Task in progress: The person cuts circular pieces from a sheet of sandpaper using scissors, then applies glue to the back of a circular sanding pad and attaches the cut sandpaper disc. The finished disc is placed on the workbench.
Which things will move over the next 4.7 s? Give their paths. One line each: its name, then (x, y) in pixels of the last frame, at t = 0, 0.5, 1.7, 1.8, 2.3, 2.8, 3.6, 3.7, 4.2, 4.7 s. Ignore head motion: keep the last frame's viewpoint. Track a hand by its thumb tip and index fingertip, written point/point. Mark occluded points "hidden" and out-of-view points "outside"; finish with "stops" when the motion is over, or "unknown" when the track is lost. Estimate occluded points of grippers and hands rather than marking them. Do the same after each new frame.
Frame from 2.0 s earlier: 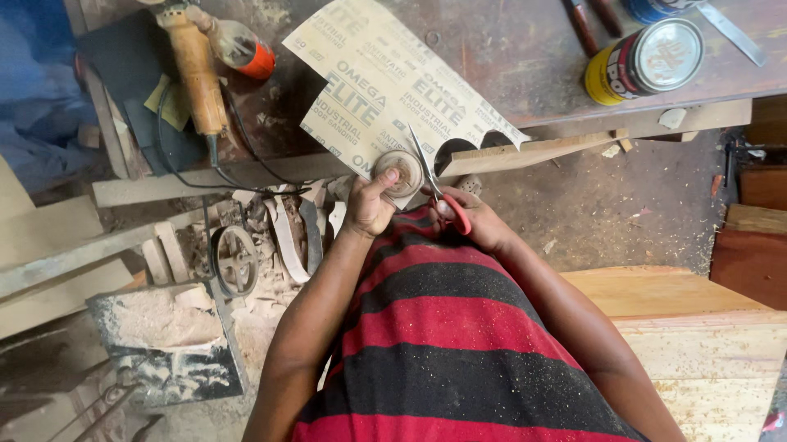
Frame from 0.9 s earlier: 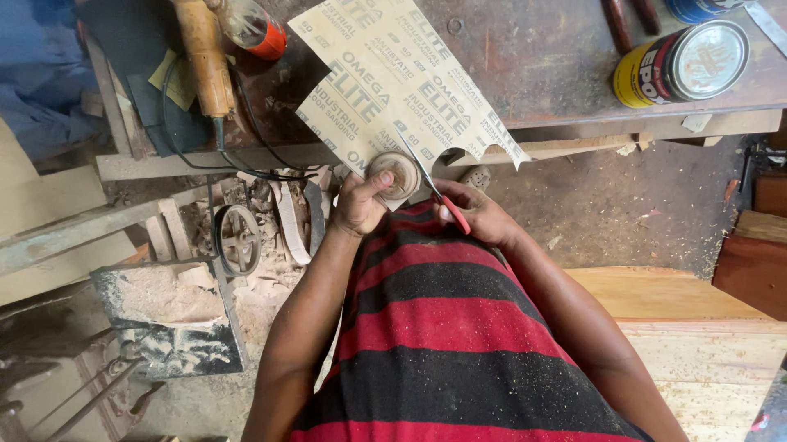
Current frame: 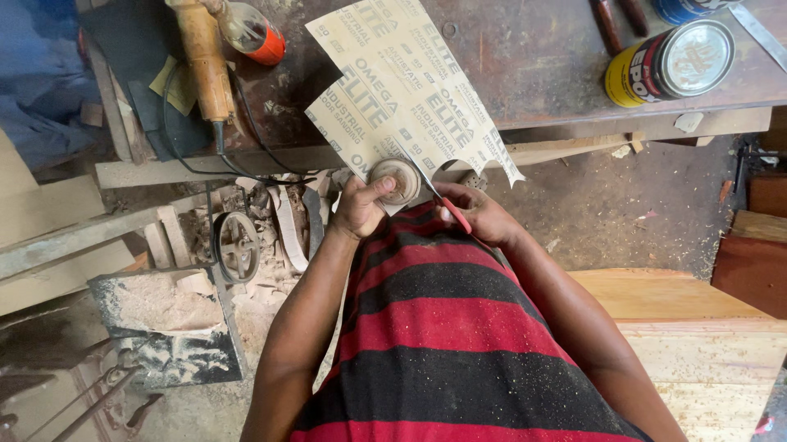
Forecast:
red-handled scissors: (439, 195) (441, 195) (427, 185) (426, 186) (430, 187) (416, 185) stops
round sanding pad: (395, 182) (398, 187) (378, 174) (377, 174) (378, 175) (373, 177) stops
left hand: (390, 182)/(400, 168) (394, 186)/(403, 166) (381, 173)/(380, 151) stops
right hand: (439, 214)/(427, 188) (441, 212)/(433, 188) (435, 202)/(434, 177) (434, 203)/(431, 171) (439, 198)/(432, 158) (425, 199)/(423, 156) (423, 208)/(433, 145) (425, 208)/(434, 146) (425, 206)/(435, 142) (424, 204)/(424, 146)

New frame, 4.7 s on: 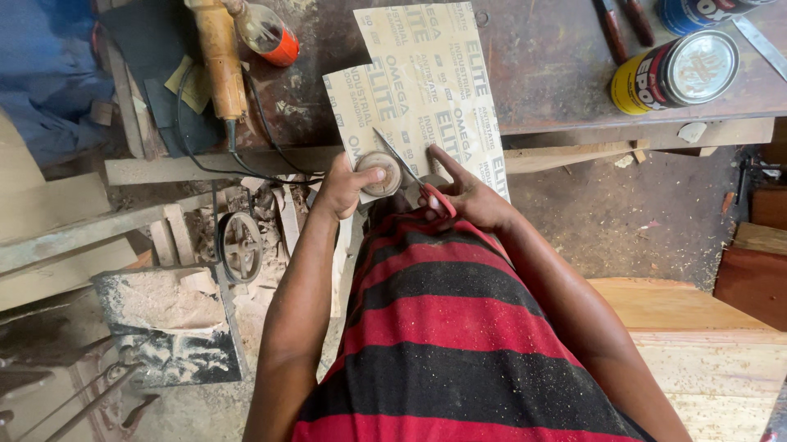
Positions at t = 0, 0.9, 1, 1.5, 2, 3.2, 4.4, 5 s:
red-handled scissors: (421, 183) (422, 185) (422, 185) (423, 183) (424, 180) (481, 169) (501, 159) (512, 113)
printed sandpaper sheet: (421, 101) (420, 100) (419, 99) (416, 95) (415, 90) (477, 70) (509, 77) (544, 34)
round sanding pad: (379, 174) (378, 178) (378, 178) (379, 176) (379, 174) (426, 154) (447, 153) (416, 132)
left hand: (382, 175)/(385, 151) (380, 177)/(387, 157) (379, 177)/(386, 154) (379, 175)/(386, 150) (380, 175)/(387, 149) (428, 162)/(444, 135) (449, 162)/(473, 137) (418, 138)/(427, 118)
right hand: (431, 204)/(432, 148) (432, 194)/(431, 146) (432, 200)/(433, 145) (431, 206)/(436, 142) (435, 198)/(441, 135) (498, 204)/(498, 114) (507, 187)/(521, 107) (497, 138)/(572, 51)

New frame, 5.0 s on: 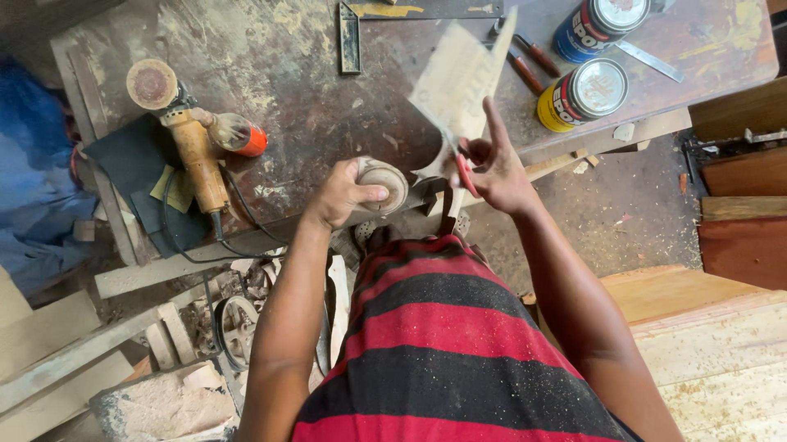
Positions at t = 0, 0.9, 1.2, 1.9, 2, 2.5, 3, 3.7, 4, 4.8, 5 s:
red-handled scissors: (459, 156) (458, 188) (477, 140) (456, 130) (457, 130) (469, 127) (443, 176) (450, 174) (452, 183) (447, 224) (446, 223)
printed sandpaper sheet: (461, 96) (394, 124) stops
round sanding pad: (382, 188) (352, 211) (330, 212) (375, 211) (378, 213) (375, 223) (403, 224) (419, 201) (408, 204) (402, 208) (403, 209)
left hand: (385, 193)/(389, 174) (356, 207)/(354, 194) (338, 209)/(326, 195) (377, 213)/(375, 196) (378, 213)/(377, 197) (376, 223)/(366, 205) (408, 224)/(405, 201) (418, 204)/(419, 189) (403, 204)/(410, 186) (397, 208)/(401, 186) (399, 209)/(403, 188)
right hand: (452, 179)/(492, 99) (444, 207)/(471, 175) (464, 160)/(488, 127) (466, 153)/(479, 122) (464, 157)/(472, 123) (472, 149)/(480, 122) (445, 206)/(449, 157) (441, 209)/(448, 163) (448, 225)/(454, 169) (456, 267)/(438, 210) (452, 266)/(436, 210)

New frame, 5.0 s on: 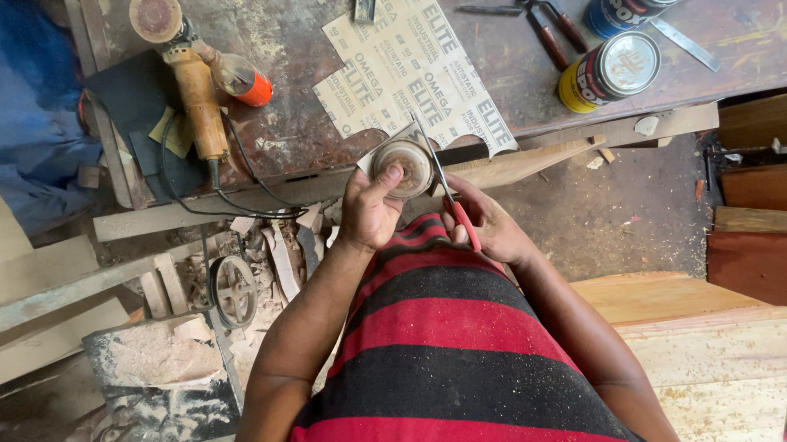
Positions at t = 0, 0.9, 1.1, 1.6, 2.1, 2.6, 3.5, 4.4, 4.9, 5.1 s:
red-handled scissors: (446, 192) (446, 191) (446, 190) (452, 192) (457, 193) (457, 196) (460, 201) (461, 205) (460, 203) (468, 174)
round sanding pad: (402, 169) (402, 169) (402, 169) (406, 173) (408, 176) (407, 181) (409, 193) (412, 206) stops
left hand: (398, 168)/(405, 147) (397, 167)/(405, 145) (397, 167)/(406, 146) (401, 170)/(413, 157) (405, 175)/(416, 156) (405, 181)/(417, 152) (408, 193)/(422, 174) (416, 211)/(430, 196) (414, 218)/(428, 204) (416, 211)/(430, 196)
right hand: (447, 236)/(437, 178) (441, 243)/(440, 164) (441, 241)/(441, 168) (453, 240)/(442, 170) (462, 239)/(447, 169) (463, 243)/(451, 168) (470, 246)/(451, 173) (480, 245)/(450, 180) (478, 245)/(451, 180) (463, 219)/(464, 146)

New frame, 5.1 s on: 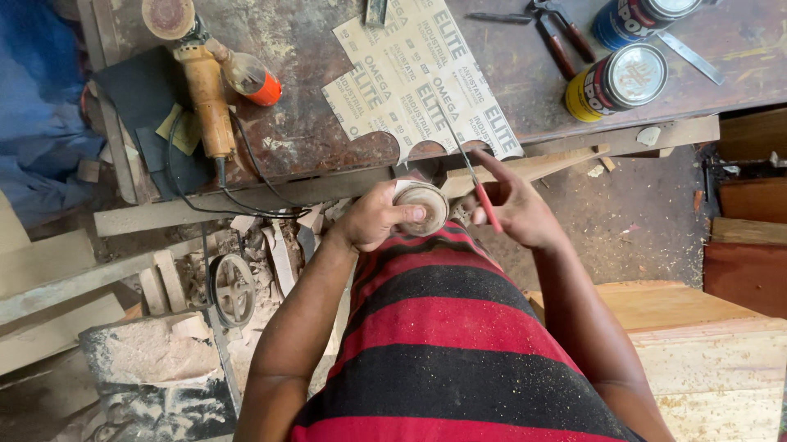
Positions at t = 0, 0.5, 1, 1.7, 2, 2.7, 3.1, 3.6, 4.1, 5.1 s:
red-handled scissors: (475, 179) (473, 162) (462, 191) (457, 199) (458, 199) (463, 203) (467, 209) (467, 208) (469, 212) (471, 221)
round sanding pad: (421, 209) (436, 190) (406, 172) (408, 183) (409, 183) (411, 188) (414, 194) (416, 199) (419, 206) (420, 221)
left hand: (423, 215)/(437, 200) (429, 200)/(442, 178) (401, 172)/(408, 153) (406, 181)/(415, 163) (406, 179)/(417, 161) (411, 188)/(420, 166) (414, 195)/(424, 171) (418, 201)/(428, 180) (421, 211)/(434, 190) (426, 231)/(438, 214)
right hand: (469, 224)/(472, 151) (452, 197)/(461, 150) (459, 233)/(447, 177) (456, 251)/(442, 189) (457, 249)/(443, 186) (468, 243)/(446, 183) (473, 244)/(446, 188) (475, 244)/(447, 190) (478, 246)/(449, 191) (483, 253)/(455, 202)

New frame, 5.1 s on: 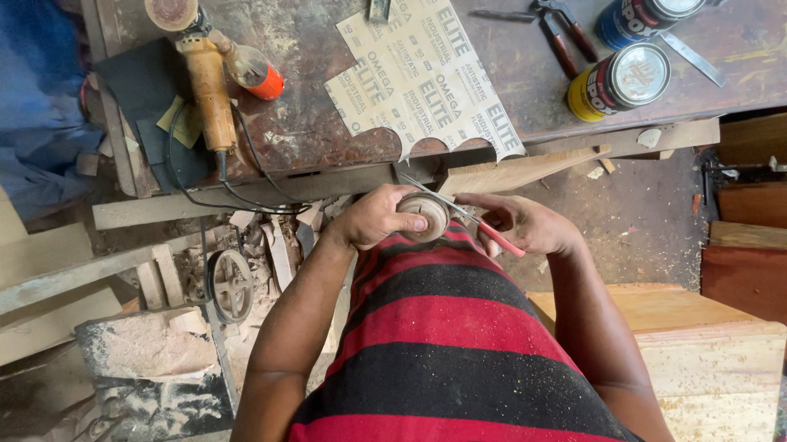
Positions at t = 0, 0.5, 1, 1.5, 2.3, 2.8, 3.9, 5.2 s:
red-handled scissors: (472, 219) (480, 197) (483, 158) (461, 200) (456, 201) (457, 202) (477, 179) (462, 198)
round sanding pad: (422, 217) (421, 211) (437, 187) (406, 177) (409, 184) (410, 188) (413, 191) (408, 188)
left hand: (427, 227)/(440, 210) (424, 220)/(438, 206) (436, 198)/(443, 176) (398, 177)/(413, 159) (400, 181)/(413, 165) (403, 186)/(418, 171) (409, 193)/(426, 179) (400, 190)/(415, 161)
right hand: (484, 250)/(456, 199) (473, 230)/(466, 169) (454, 196)/(462, 149) (457, 240)/(450, 183) (452, 244)/(450, 173) (452, 251)/(450, 167) (467, 231)/(474, 150) (467, 233)/(451, 179)

